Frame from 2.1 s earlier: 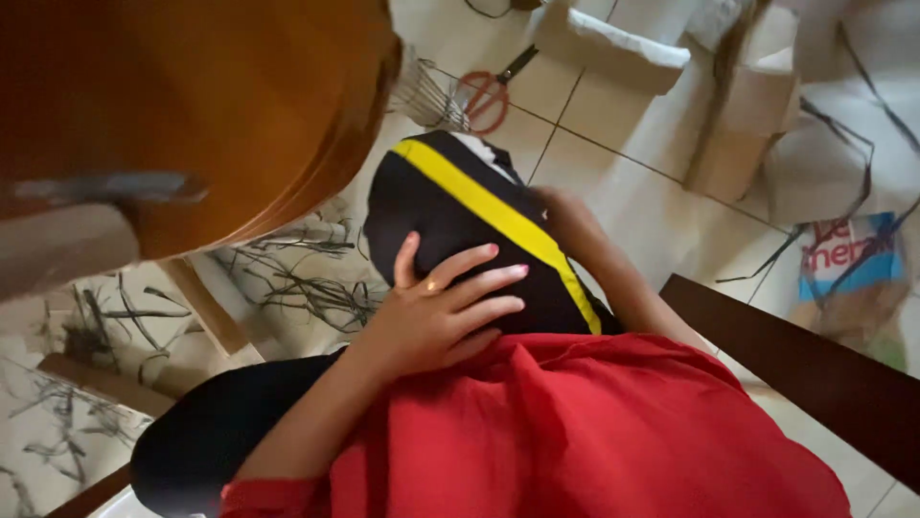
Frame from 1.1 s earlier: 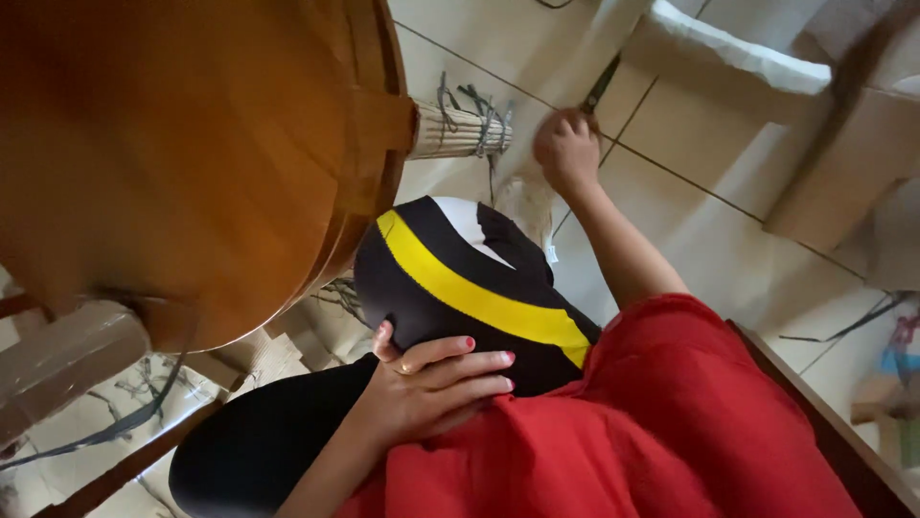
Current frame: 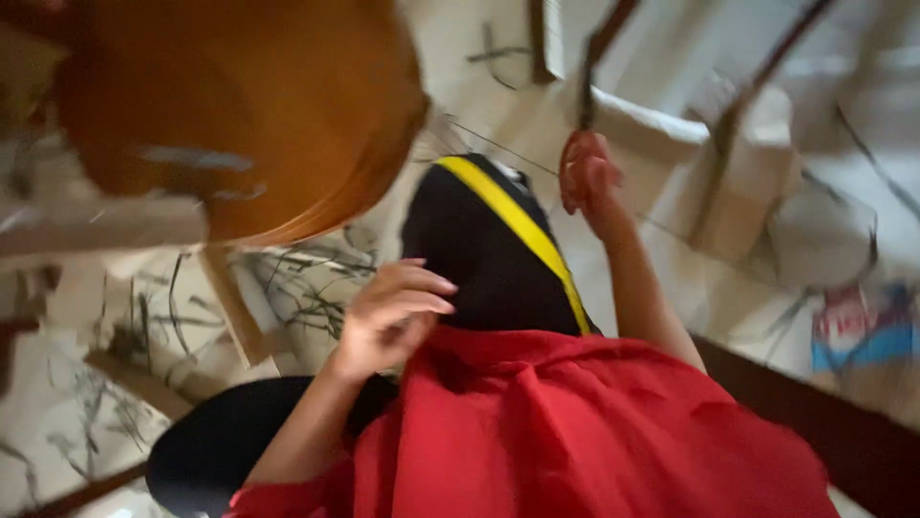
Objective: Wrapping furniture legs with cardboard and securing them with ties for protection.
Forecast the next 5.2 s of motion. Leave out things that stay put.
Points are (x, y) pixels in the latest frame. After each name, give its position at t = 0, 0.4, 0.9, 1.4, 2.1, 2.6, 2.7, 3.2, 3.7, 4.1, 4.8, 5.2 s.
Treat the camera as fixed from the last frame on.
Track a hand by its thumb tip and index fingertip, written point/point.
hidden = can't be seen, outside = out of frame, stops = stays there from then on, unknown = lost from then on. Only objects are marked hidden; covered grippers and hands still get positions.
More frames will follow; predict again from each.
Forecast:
red-handled scissors: (584, 141) (100, 433) (10, 462) (89, 445) outside (225, 313) (274, 221) (236, 189) (213, 215) outside stops
gray plastic tie strip: hidden hidden outside outside outside outside outside (36, 477) (89, 476) (80, 475) outside (69, 408)
left hand: (433, 312)/(446, 313) (140, 335)/(122, 255) (4, 449)/(62, 452) outside/(53, 498) outside/(63, 497) outside outside (49, 485)/(20, 507) (90, 487)/(81, 478) (65, 494)/(23, 497) (17, 401)/outside (48, 422)/(61, 416)
right hand: (593, 157)/(569, 161) (425, 334)/(391, 278) (198, 326)/(190, 360) (198, 365)/(279, 331) (112, 432)/(179, 390) (325, 254)/(292, 254) (341, 171)/(304, 178) (304, 163)/(296, 153) (287, 182)/(268, 166) (159, 459)/(102, 437) (69, 278)/(43, 261) (114, 317)/(53, 314)

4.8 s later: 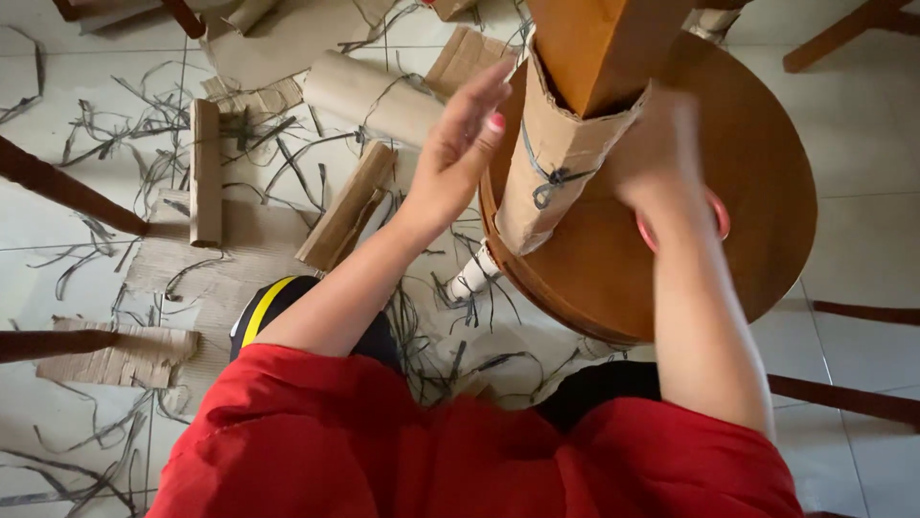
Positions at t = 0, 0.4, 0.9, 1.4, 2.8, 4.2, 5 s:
gray plastic tie strip: (515, 69) (503, 162) (546, 233) (521, 228) (535, 241) (560, 185) (541, 182)
left hand: (502, 125)/(507, 65) (506, 160)/(506, 164) (525, 227)/(531, 231) (531, 213)/(551, 218) (535, 246)/(543, 244) (493, 163)/(471, 185) (542, 193)/(545, 178)
right hand: (605, 105)/(612, 81) (614, 162)/(597, 118) (585, 232)/(572, 237) (564, 224)/(565, 195) (595, 205)/(601, 221) (693, 157)/(677, 173) (660, 149)/(654, 163)

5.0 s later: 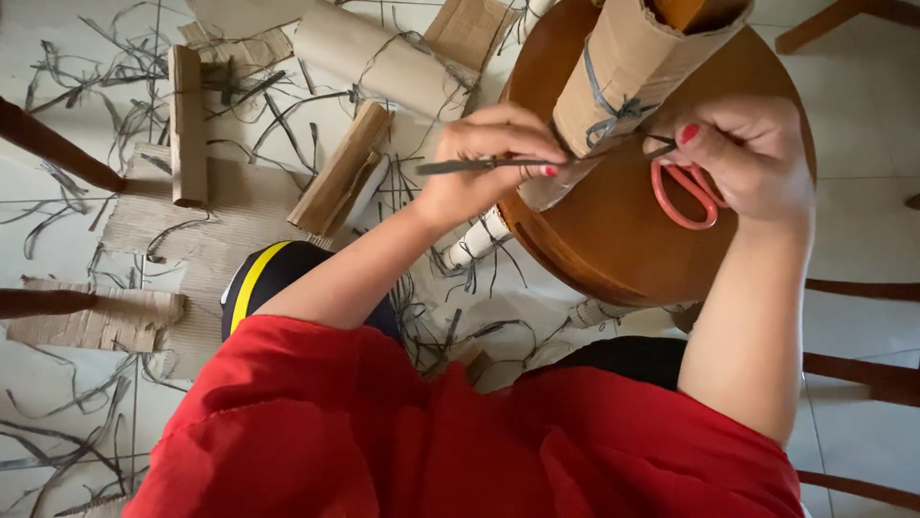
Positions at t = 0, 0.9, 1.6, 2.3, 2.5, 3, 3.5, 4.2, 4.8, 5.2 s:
red-handled scissors: (676, 176) (676, 176) (676, 176) (676, 176) (676, 176) (676, 176) (676, 176) (701, 157) (828, 228) (663, 255)
gray plastic tie strip: (553, 161) (565, 137) (538, 139) (589, 129) (591, 144) (596, 174) (589, 156) (588, 153) (558, 170) (556, 171)
left hand: (556, 173)/(560, 158) (573, 189)/(574, 169) (568, 160)/(555, 153) (561, 169)/(529, 101) (558, 169)/(546, 83) (535, 155)/(508, 114) (532, 154)/(514, 119) (579, 161)/(595, 162) (533, 203)/(523, 179) (527, 171)/(536, 165)
right hand: (681, 133)/(672, 148) (570, 190)/(583, 175) (592, 170)/(581, 163) (592, 174)/(591, 161) (587, 181)/(590, 163) (633, 158)/(644, 159) (678, 137)/(684, 123) (701, 188)/(718, 188) (823, 303)/(781, 262) (685, 268)/(669, 300)

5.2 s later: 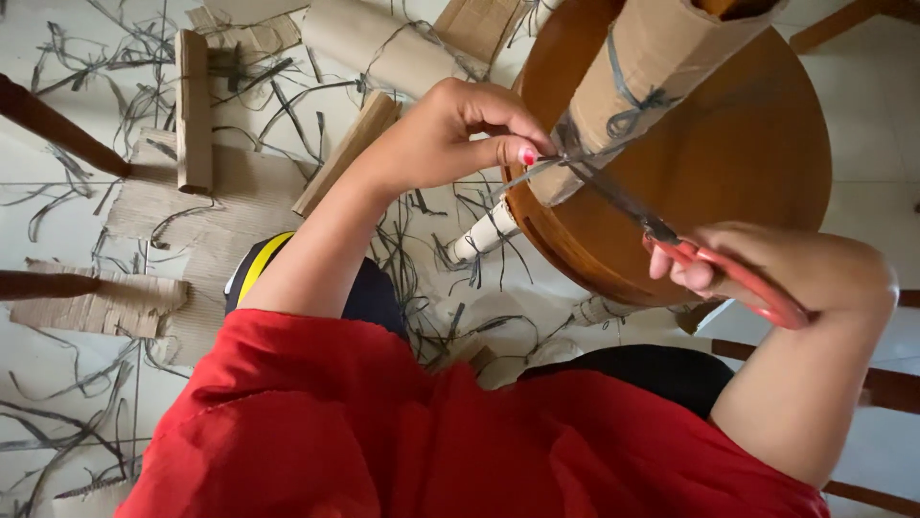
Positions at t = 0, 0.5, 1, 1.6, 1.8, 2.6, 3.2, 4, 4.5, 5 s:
red-handled scissors: (678, 245) (671, 234) (639, 225) (642, 214) (647, 214) (724, 184) (652, 139) (642, 135) stops
gray plastic tie strip: (563, 161) (562, 159) (571, 158) (577, 147) (580, 147) (582, 126) stops
left hand: (538, 157)/(547, 151) (538, 156)/(548, 152) (553, 188)/(558, 182) (552, 176)/(553, 185) (545, 184)/(553, 187) (458, 190)/(464, 148) (468, 203)/(475, 165) (485, 517)/outside outside outside
right hand: (693, 262)/(675, 294) (687, 250)/(657, 275) (653, 233)/(628, 260) (650, 247)/(642, 258) (650, 244)/(652, 257) (719, 215)/(706, 191) (634, 153)/(637, 114) (659, 137)/(672, 100) (649, 357)/(656, 350) (668, 378)/(665, 371)

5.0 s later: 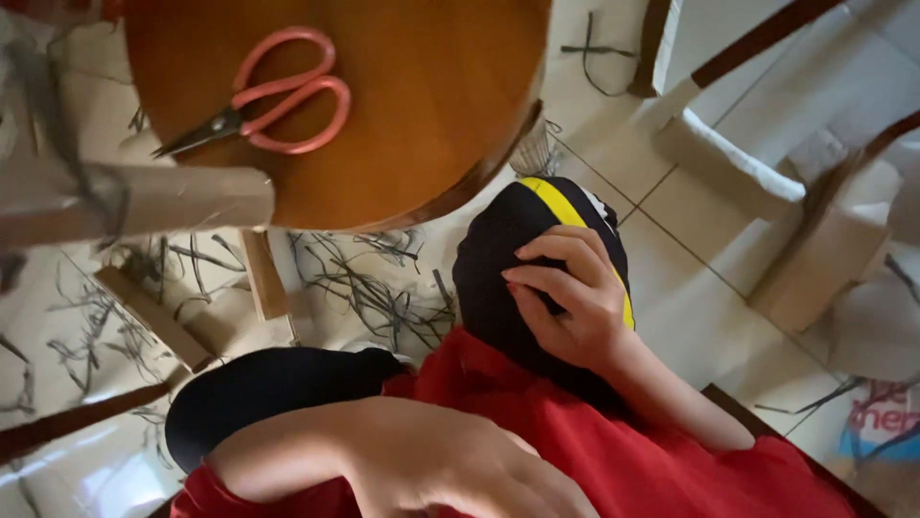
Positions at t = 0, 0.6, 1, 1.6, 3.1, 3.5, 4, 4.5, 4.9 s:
gray plastic tie strip: (592, 53) (592, 53) (592, 53) (572, 152) (135, 135) (203, 190) (158, 219) (166, 267) (142, 241)
left hand: outside (550, 362)/(583, 360) (556, 316)/(599, 296) (529, 358)/(569, 343) (210, 176)/(215, 178) (240, 238)/(244, 243) (245, 245)/(234, 220) (239, 237)/(229, 229) (160, 206)/(135, 190)
right hand: (516, 276)/(510, 271) (579, 173)/(591, 155) (551, 142)/(586, 123) (584, 171)/(585, 167) (277, 100)/(265, 95) (329, 161)/(330, 160) (277, 237)/(284, 228) (235, 227)/(208, 223) (219, 229)/(219, 242)

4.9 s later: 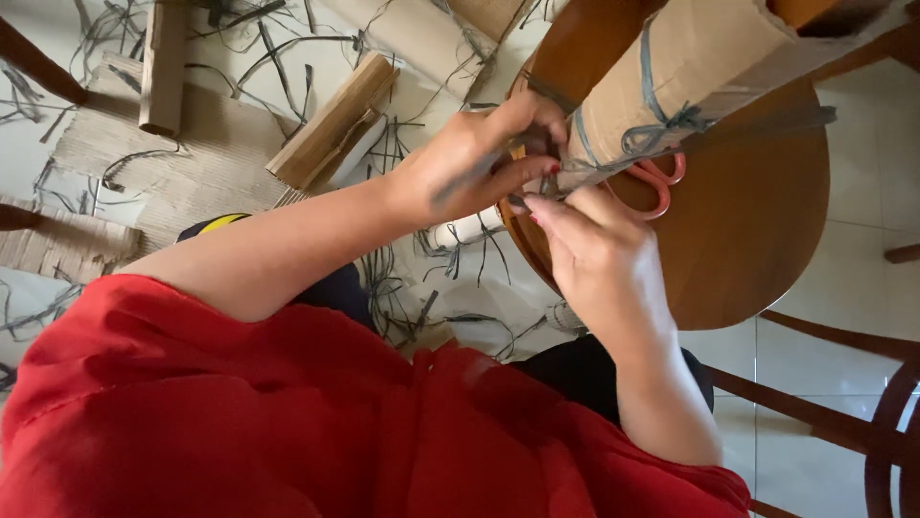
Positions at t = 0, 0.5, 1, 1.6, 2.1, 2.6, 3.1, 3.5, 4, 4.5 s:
gray plastic tie strip: (529, 176) (537, 187) (527, 182) (506, 188) (528, 177) (533, 185) (530, 180) (528, 186) (578, 186) (645, 207)
left hand: (556, 166)/(560, 137) (518, 190)/(522, 199) (482, 212)/(489, 215) (475, 193)/(457, 203) (501, 165)/(488, 179) (479, 146)/(467, 150) (467, 195)/(471, 183) (537, 187)/(548, 174) (548, 202)/(553, 197) (548, 204)/(534, 212)
right hand: (539, 209)/(523, 211) (537, 235)/(531, 239) (544, 236)/(536, 207) (500, 258)/(497, 260) (472, 292)/(493, 294) (655, 232)/(670, 244) (579, 202)/(600, 218) (573, 194)/(592, 215) (593, 222)/(599, 223) (500, 246)/(511, 251)

